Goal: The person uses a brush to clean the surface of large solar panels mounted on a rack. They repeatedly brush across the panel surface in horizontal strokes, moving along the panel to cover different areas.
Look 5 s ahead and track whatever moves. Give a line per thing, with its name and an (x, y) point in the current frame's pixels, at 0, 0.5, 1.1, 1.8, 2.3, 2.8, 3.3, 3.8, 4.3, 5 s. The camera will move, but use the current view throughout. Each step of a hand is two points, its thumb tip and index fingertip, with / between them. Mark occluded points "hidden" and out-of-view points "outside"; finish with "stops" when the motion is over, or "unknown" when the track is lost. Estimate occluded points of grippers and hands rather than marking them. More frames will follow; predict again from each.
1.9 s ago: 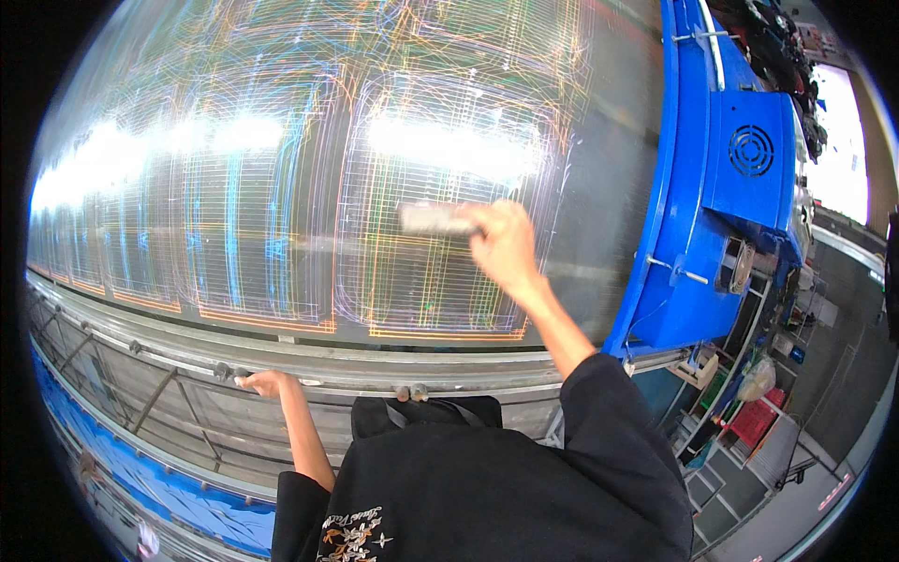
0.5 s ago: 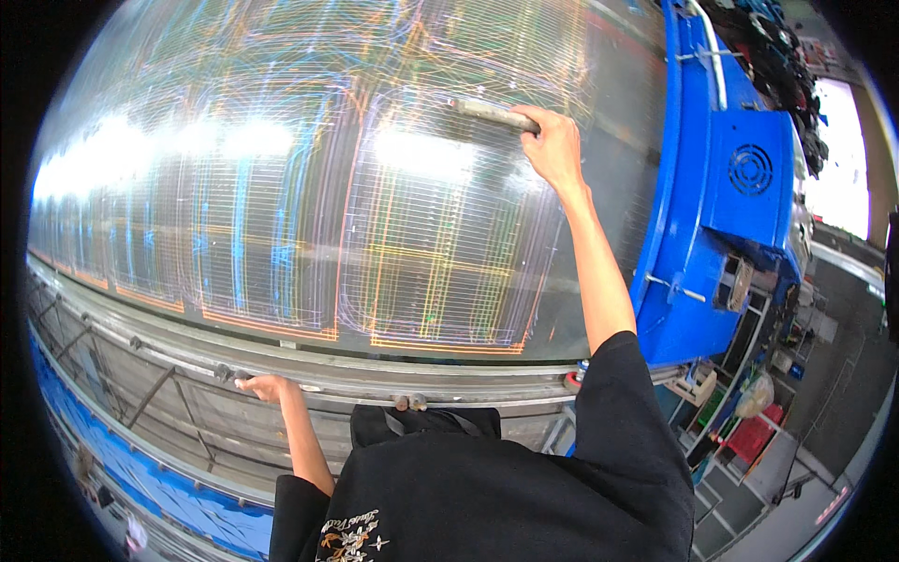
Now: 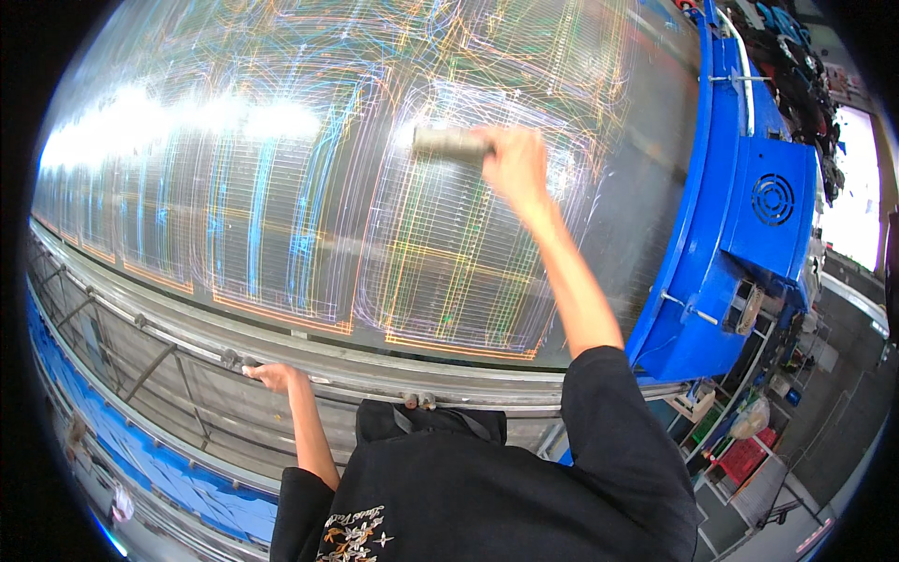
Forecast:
wooden squeegee brush with red edge: (452, 143) (472, 300) (464, 283) (505, 273) (427, 328) (251, 246) (246, 239) (276, 226) (174, 262) (136, 219)
left hand: (243, 368)/(261, 364) (242, 362)/(267, 360) (259, 370)/(272, 346) (346, 416)/(365, 413) (343, 415)/(353, 409) (305, 415)/(323, 409) (229, 393)/(246, 387) (243, 383)/(260, 387) (207, 358)/(219, 362) (149, 349)/(164, 350)
right hand: (493, 158)/(471, 137) (504, 322)/(491, 298) (492, 303)/(483, 281) (528, 297)/(523, 275) (456, 345)/(441, 326) (281, 266)/(263, 246) (267, 262)/(258, 241) (300, 252)/(291, 231) (189, 275)/(179, 259) (143, 231)/(140, 215)

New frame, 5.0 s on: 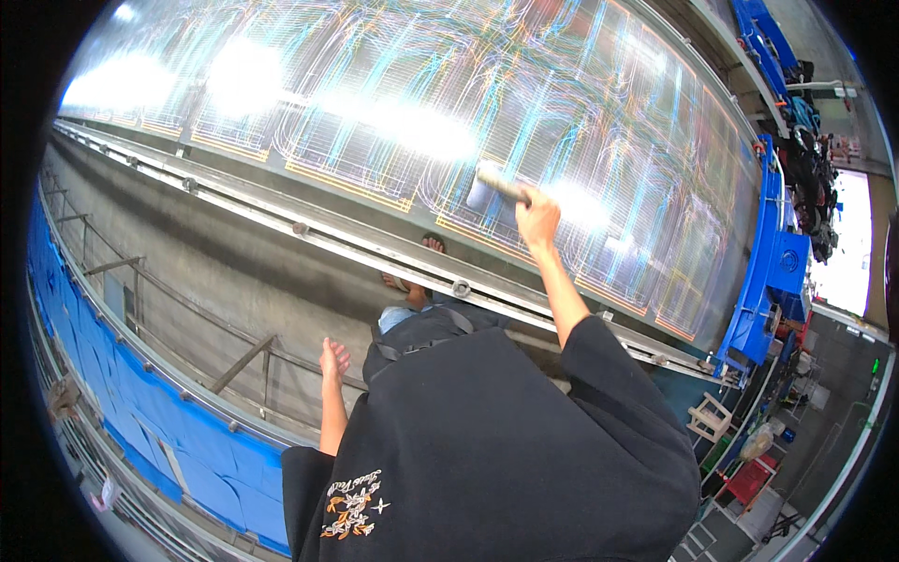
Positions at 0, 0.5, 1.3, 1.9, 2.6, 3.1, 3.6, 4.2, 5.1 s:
wooden squeegee brush with red edge: (503, 185) (495, 201) (360, 154) (334, 139) (370, 122) (296, 148) (238, 97) (228, 108) (196, 116)
left hand: (326, 335)/(337, 340) (348, 319)/(356, 331) (295, 305)/(302, 315) (236, 306)/(251, 314) (234, 266)/(245, 280) (222, 246)/(228, 260) (173, 260)/(188, 269) (160, 218)/(173, 226) (165, 223)/(170, 235)
right hand: (521, 202)/(518, 186) (521, 220)/(516, 205) (390, 164)/(383, 148) (347, 152)/(347, 137) (384, 144)/(382, 127) (309, 166)/(308, 147) (240, 120)/(238, 106) (231, 121)/(231, 108) (197, 126)/(199, 114)

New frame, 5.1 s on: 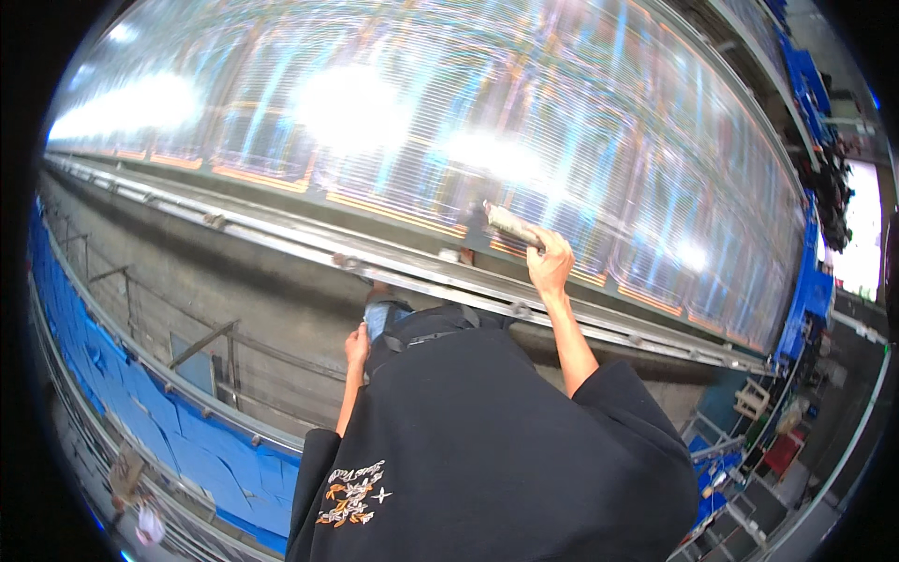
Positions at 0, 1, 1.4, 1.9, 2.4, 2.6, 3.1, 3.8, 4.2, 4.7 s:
wooden squeegee brush with red edge: (514, 226) (378, 130) (395, 166) (355, 193) (235, 119) (232, 163) (229, 147) (227, 171) (161, 132) (161, 151)
left hand: (359, 323)/(363, 333) (269, 291)/(283, 299) (276, 297)/(285, 307) (260, 293)/(266, 307) (195, 294)/(212, 300) (186, 298)/(202, 305) (190, 258)/(204, 266) (194, 270)/(200, 284) (168, 261)/(178, 273) (141, 252)/(153, 259)
right hand: (529, 245)/(524, 227) (395, 149)/(393, 131) (410, 185)/(407, 169) (371, 212)/(369, 193) (246, 131)/(244, 117) (243, 177)/(237, 164) (239, 157)/(237, 144) (234, 181)/(233, 166) (169, 135)/(168, 124) (165, 157)/(163, 148)

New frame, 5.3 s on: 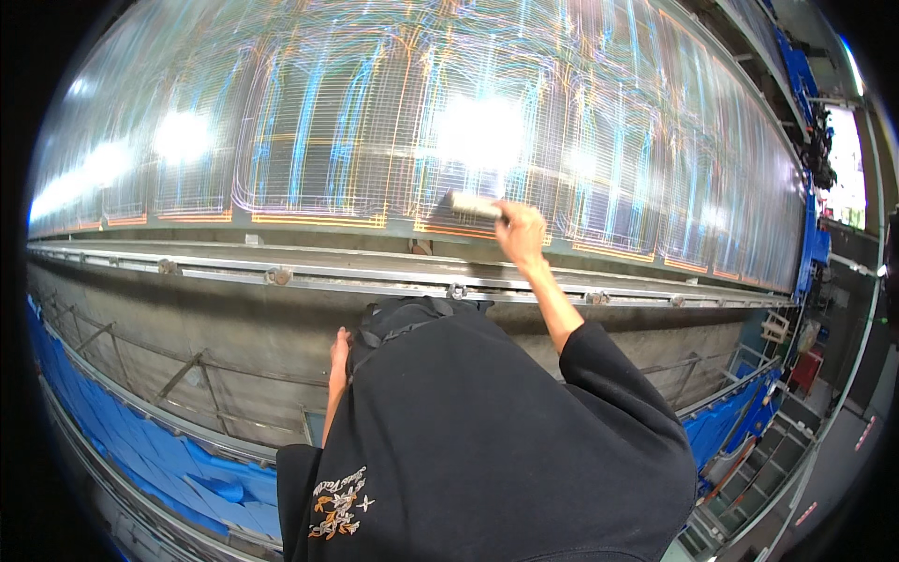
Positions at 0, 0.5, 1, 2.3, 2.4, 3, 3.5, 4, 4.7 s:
wooden squeegee brush with red edge: (478, 207) (480, 234) (320, 135) (327, 168) (321, 201) (198, 143) (190, 164) (187, 186) (168, 187)
left hand: (342, 315)/(350, 322) (331, 312)/(335, 321) (257, 316)/(273, 320) (241, 299)/(252, 309) (238, 294)/(248, 306) (187, 294)/(202, 299) (179, 282)/(191, 288) (178, 281)/(189, 289) (167, 279)/(176, 288)
right hand: (514, 224)/(509, 209) (500, 249)/(496, 234) (342, 154)/(333, 138) (344, 184)/(335, 171) (338, 216)/(328, 204) (208, 153)/(204, 140) (198, 171)/(195, 161) (199, 188)/(194, 178) (173, 197)/(170, 185)

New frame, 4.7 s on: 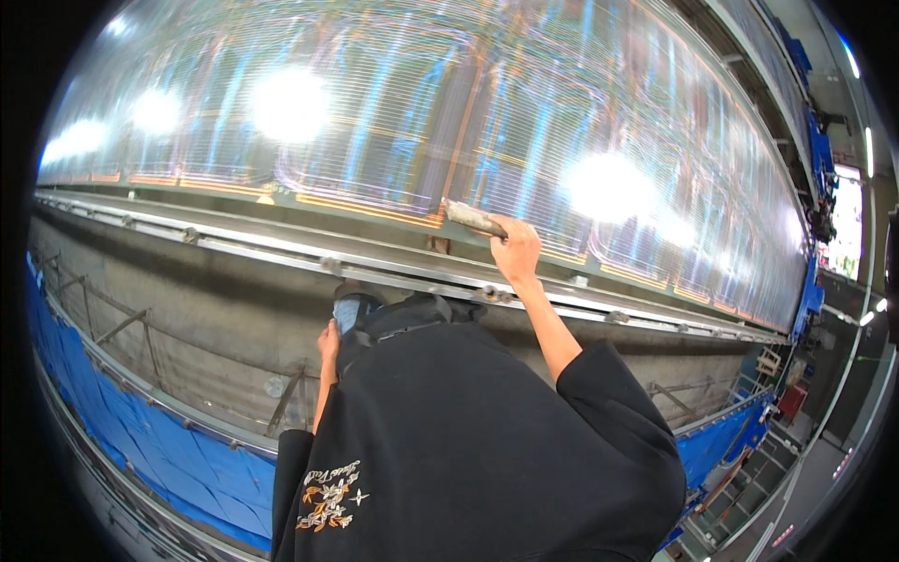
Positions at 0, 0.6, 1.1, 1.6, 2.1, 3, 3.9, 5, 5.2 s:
wooden squeegee brush with red edge: (475, 219) (332, 164) (326, 151) (371, 145) (271, 171) (191, 123) (196, 187) (132, 185) (131, 142)
left hand: (330, 318)/(336, 327) (245, 333)/(260, 338) (259, 293)/(269, 301) (249, 298)/(261, 307) (225, 292)/(235, 303) (172, 292)/(187, 297) (168, 279)/(178, 289) (124, 287)/(136, 293) (123, 271)/(135, 276)
right hand: (495, 237)/(489, 219) (348, 188)/(339, 170) (343, 166)/(338, 150) (386, 168)/(381, 149) (287, 183)/(282, 167) (199, 132)/(198, 119) (204, 201)/(201, 186) (136, 194)/(131, 185) (135, 150)/(135, 140)

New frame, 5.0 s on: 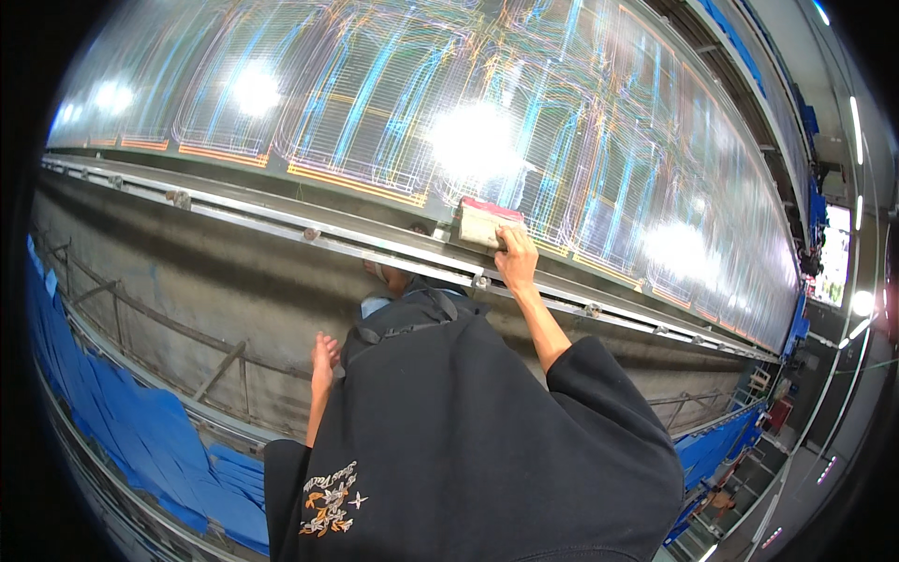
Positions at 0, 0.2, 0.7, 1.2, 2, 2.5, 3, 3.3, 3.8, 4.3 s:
wooden squeegee brush with red edge: (490, 223) (500, 166) (504, 208) (503, 224) (335, 159) (328, 133) (371, 128) (327, 161) (212, 92) (205, 119)
left hand: (319, 328)/(329, 333) (326, 307)/(333, 312) (329, 308)/(334, 315) (320, 296)/(324, 305) (216, 293)/(230, 301) (233, 258)/(243, 267) (224, 261)/(234, 273) (220, 258)/(228, 270) (177, 260)/(189, 267) (156, 252)/(168, 261)
right hand: (507, 241)/(503, 227) (522, 186)/(522, 172) (527, 219)/(524, 207) (516, 242)/(516, 228) (348, 180)/(340, 162) (345, 148)/(338, 136) (381, 149)/(378, 136) (344, 178)/(341, 162) (221, 97)/(220, 87) (212, 123)/(212, 115)

